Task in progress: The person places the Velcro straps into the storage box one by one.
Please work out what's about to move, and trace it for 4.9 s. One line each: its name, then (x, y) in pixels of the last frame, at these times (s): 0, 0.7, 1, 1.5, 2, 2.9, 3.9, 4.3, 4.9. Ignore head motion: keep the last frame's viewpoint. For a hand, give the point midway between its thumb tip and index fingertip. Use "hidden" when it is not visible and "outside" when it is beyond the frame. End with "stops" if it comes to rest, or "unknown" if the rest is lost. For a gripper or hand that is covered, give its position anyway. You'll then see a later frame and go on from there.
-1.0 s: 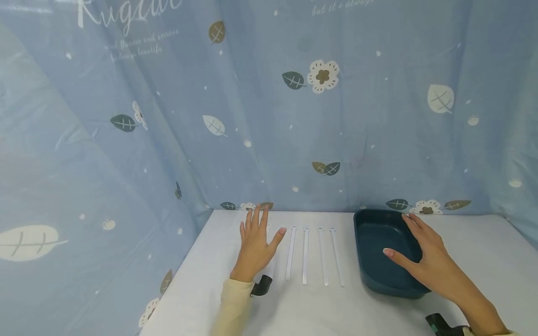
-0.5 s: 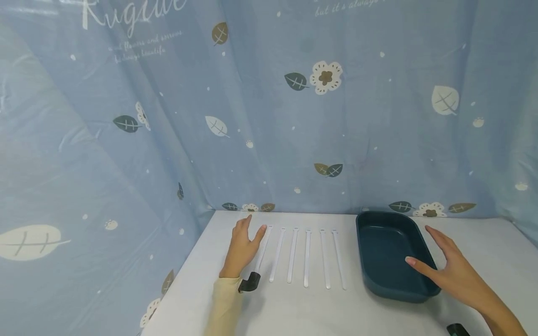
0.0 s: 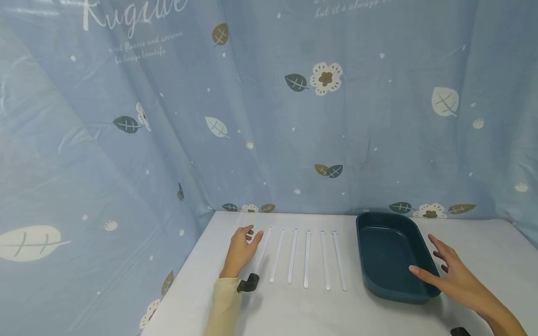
white Velcro strap: (263, 252) (263, 252) (263, 252) (263, 252) (263, 253) (265, 252) (267, 250) (271, 246) (280, 242)
left hand: (255, 232) (256, 244) (255, 250) (257, 256) (258, 262) (259, 262) (262, 257) (267, 253) (276, 250)
right hand: (424, 249) (422, 256) (422, 258) (424, 263) stops

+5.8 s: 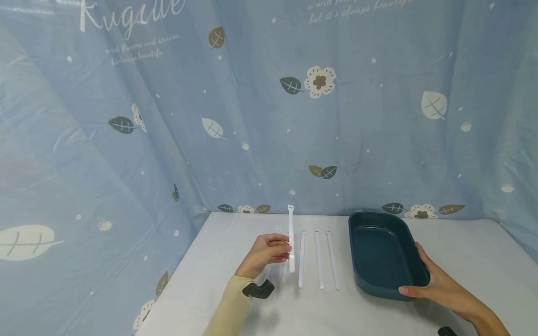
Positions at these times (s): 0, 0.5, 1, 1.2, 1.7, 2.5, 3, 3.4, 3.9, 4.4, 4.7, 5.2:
white Velcro strap: (292, 239) (306, 237) (322, 235) (327, 235) (340, 235) (361, 238) (371, 240) (380, 238) (385, 241) (390, 246) (392, 246) (395, 249)
left hand: (289, 247) (303, 246) (320, 244) (325, 243) (338, 244) (362, 245) (373, 248) (383, 246) (388, 248) (392, 253) (395, 254) (397, 256)

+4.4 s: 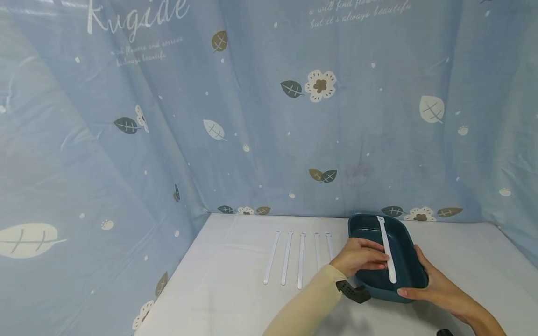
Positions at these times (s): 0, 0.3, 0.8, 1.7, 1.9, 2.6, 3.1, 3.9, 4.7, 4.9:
left hand: (389, 257) (393, 258) (395, 260) (391, 264) (391, 265) (392, 269) (391, 270) (393, 267) (385, 254) (379, 249)

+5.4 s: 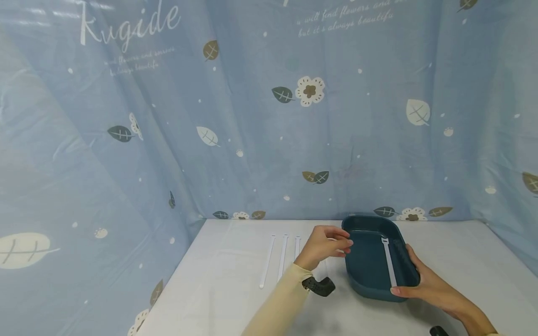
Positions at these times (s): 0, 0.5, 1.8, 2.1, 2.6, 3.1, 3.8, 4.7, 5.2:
left hand: (352, 242) (320, 231) (268, 224) (266, 227) (265, 232) (264, 236) (263, 241) (265, 249) (267, 252)

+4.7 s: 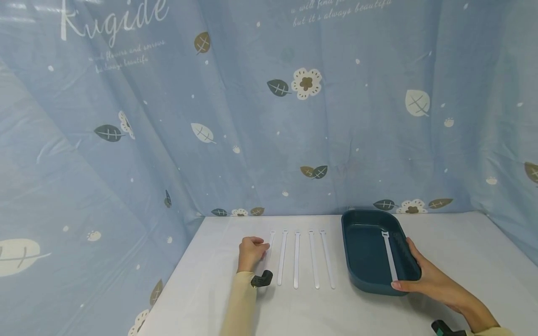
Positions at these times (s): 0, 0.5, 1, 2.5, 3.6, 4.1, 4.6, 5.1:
white Velcro strap: (267, 257) (267, 257) (268, 257) (269, 254) (274, 251) (278, 249) (283, 244) (286, 240)
left hand: (264, 246) (266, 250) (266, 253) (266, 251) (271, 244) (276, 240) (280, 237) (283, 232)

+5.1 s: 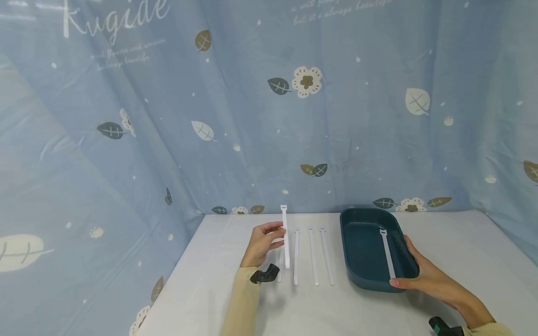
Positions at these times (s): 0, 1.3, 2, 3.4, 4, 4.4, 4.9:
white Velcro strap: (286, 237) (309, 234) (326, 230) (356, 230) (368, 233) (372, 234) (377, 238)
left hand: (283, 230) (307, 225) (324, 222) (355, 221) (367, 224) (370, 226) (375, 230)

